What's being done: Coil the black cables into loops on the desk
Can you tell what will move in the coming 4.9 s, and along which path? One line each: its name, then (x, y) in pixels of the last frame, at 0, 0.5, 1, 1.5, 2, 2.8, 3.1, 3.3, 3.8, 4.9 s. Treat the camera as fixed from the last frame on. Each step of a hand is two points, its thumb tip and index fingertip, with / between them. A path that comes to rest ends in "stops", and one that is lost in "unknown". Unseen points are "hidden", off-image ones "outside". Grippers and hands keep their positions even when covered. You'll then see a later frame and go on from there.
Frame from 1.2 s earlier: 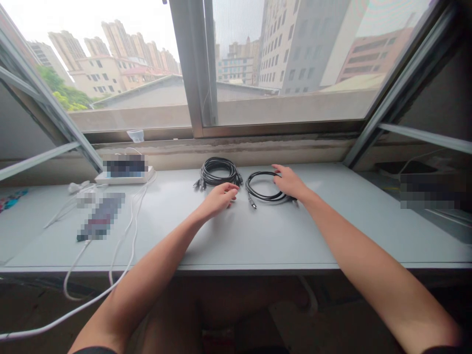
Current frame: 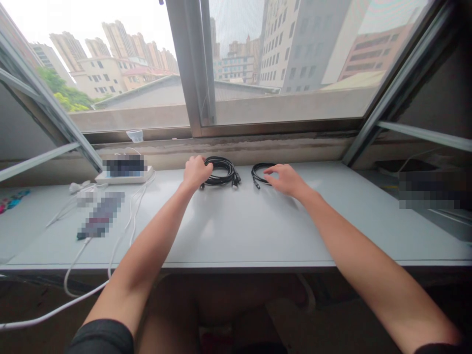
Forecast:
black coiled cable: (218, 168) (218, 166) (226, 171) (236, 176) (237, 183) (225, 191) (232, 188) (224, 185) (231, 180) (230, 190)
left hand: (211, 165)/(208, 163) (207, 166)/(204, 164) (217, 166)/(210, 167) (237, 181)/(222, 176) (228, 172)/(227, 167) (202, 164)/(205, 163) (192, 157)/(196, 163) (188, 154)/(193, 162) (187, 154)/(194, 171) (224, 171)/(236, 179)
right hand: (265, 177)/(263, 175) (266, 174)/(263, 174) (246, 181)/(242, 176) (244, 183)/(247, 184) (241, 182)/(243, 180) (261, 185)/(268, 188) (276, 166)/(286, 176) (292, 153)/(291, 168) (300, 148)/(280, 156) (239, 202)/(235, 195)

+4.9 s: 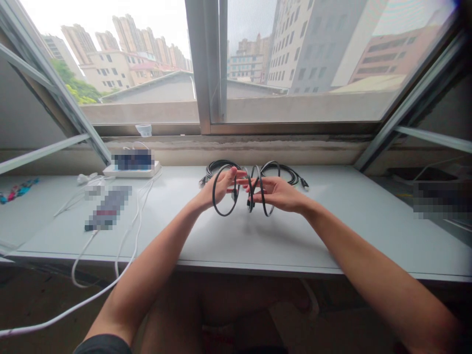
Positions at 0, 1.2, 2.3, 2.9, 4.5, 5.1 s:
black coiled cable: (244, 189) (247, 171) (237, 188) (254, 183) (250, 186) (284, 170)
left hand: (237, 168)/(247, 178) (234, 173)/(226, 173) (226, 172)/(231, 164) (237, 168)/(244, 179) (235, 176)/(231, 182) (237, 183)/(237, 187)
right hand: (251, 201)/(246, 194) (261, 171)/(264, 171) (254, 180)/(249, 175) (270, 163)/(268, 163) (261, 175)/(257, 174) (292, 166)/(293, 168)

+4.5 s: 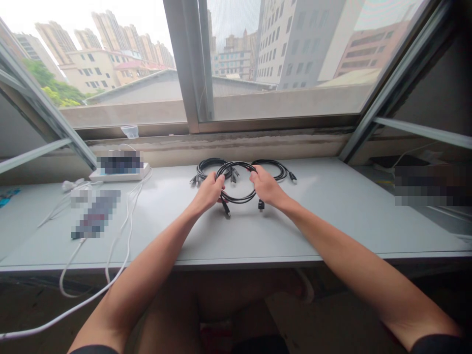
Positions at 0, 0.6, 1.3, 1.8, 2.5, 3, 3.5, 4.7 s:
black coiled cable: (237, 183) (271, 166) (269, 169) stops
black coiled cable: (213, 169) (213, 169) (213, 169) (214, 169) (219, 166) (225, 162) (230, 166) (232, 172)
left hand: (224, 174)/(221, 180) (227, 181)/(227, 185) (213, 176)/(215, 180) (203, 173)/(201, 171) (205, 169)/(202, 165) (216, 169)/(209, 166) (223, 172)/(216, 169) (217, 167)/(219, 160)
right hand: (250, 172)/(247, 171) (280, 161)/(282, 163) (278, 167)/(282, 161) (272, 159)/(270, 156) (242, 179)/(240, 166) (243, 174)/(239, 166) (239, 178)/(242, 176) (238, 170)/(241, 172)

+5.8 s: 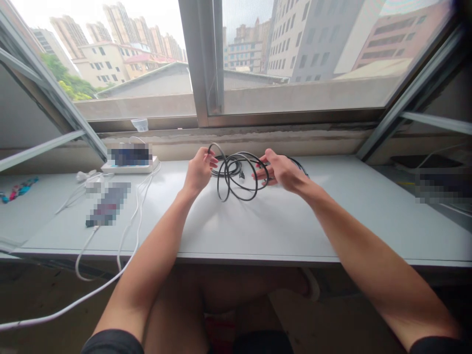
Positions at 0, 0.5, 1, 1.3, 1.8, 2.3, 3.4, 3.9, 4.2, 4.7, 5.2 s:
black coiled cable: (237, 175) (238, 177) (236, 174) (235, 172) (233, 176) (244, 181) (233, 165) (249, 164) (249, 167) (244, 184) (234, 185)
left hand: (213, 154)/(214, 157) (208, 152)/(210, 155) (206, 147)/(207, 154) (205, 147)/(207, 153) (228, 156)/(228, 168) (254, 173)/(256, 178) (217, 155)/(215, 168) (229, 155)/(230, 165) (231, 154)/(225, 167) (236, 163)/(240, 160) (231, 163)/(235, 160)
right hand: (259, 156)/(258, 167) (264, 172)/(266, 172) (272, 156)/(276, 167) (293, 149)/(275, 152) (258, 181)/(248, 172) (245, 184)/(249, 180) (258, 162)/(256, 162) (269, 148)/(265, 142) (267, 148)/(262, 144) (252, 161)/(247, 161) (251, 166)/(256, 168)

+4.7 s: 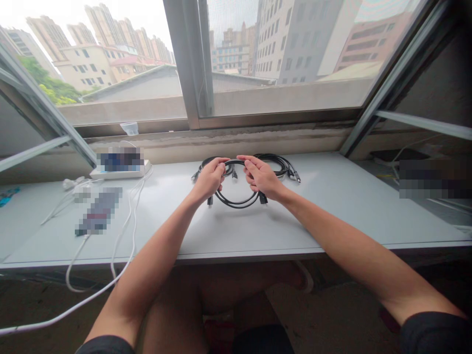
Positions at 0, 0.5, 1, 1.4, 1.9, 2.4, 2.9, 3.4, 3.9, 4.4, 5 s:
black coiled cable: (237, 184) (227, 185) (226, 185) (227, 185) (223, 182) (227, 182) (233, 176) (247, 163) (277, 160) (277, 162) (273, 162)
left hand: (228, 164)/(231, 161) (223, 164)/(227, 160) (225, 166)/(228, 163) (226, 167)/(230, 161) (218, 165)/(222, 158) (225, 164)/(228, 158) (221, 164)/(223, 166) (226, 162)/(225, 164) (227, 171)/(229, 172) (208, 165)/(198, 164) (203, 172)/(202, 171)
right hand: (242, 161)/(238, 161) (242, 166)/(247, 168) (241, 171)/(241, 171) (236, 180)/(233, 165) (239, 178)/(251, 186) (237, 167)/(233, 164) (244, 163)/(239, 159) (256, 154)/(253, 156) (287, 157)/(285, 160) (279, 165)/(281, 159) (282, 143)/(280, 135)

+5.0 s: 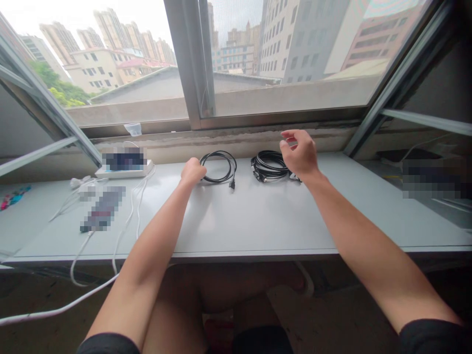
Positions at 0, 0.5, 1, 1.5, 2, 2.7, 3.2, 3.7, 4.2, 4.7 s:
black coiled cable: (218, 167) (230, 160) (231, 156) (240, 159) (235, 163) (219, 174) (215, 173) (216, 175) (215, 179) (220, 184)
left hand: (204, 171)/(203, 171) (218, 161)/(212, 159) (228, 164)/(218, 163) (228, 156)/(220, 160) (223, 153)/(221, 143) (202, 156)/(200, 152) (197, 150)/(195, 154) (202, 154)/(201, 166) (229, 164)/(236, 172) (233, 177)/(235, 181)
right hand: (283, 142)/(281, 135) (240, 177)/(240, 166) (243, 173)/(242, 168) (245, 161)/(243, 162) (244, 163)/(248, 164) (246, 168)/(251, 175) (261, 155)/(259, 158) (265, 157)/(252, 148) (237, 187)/(231, 179) (235, 179)/(241, 183)

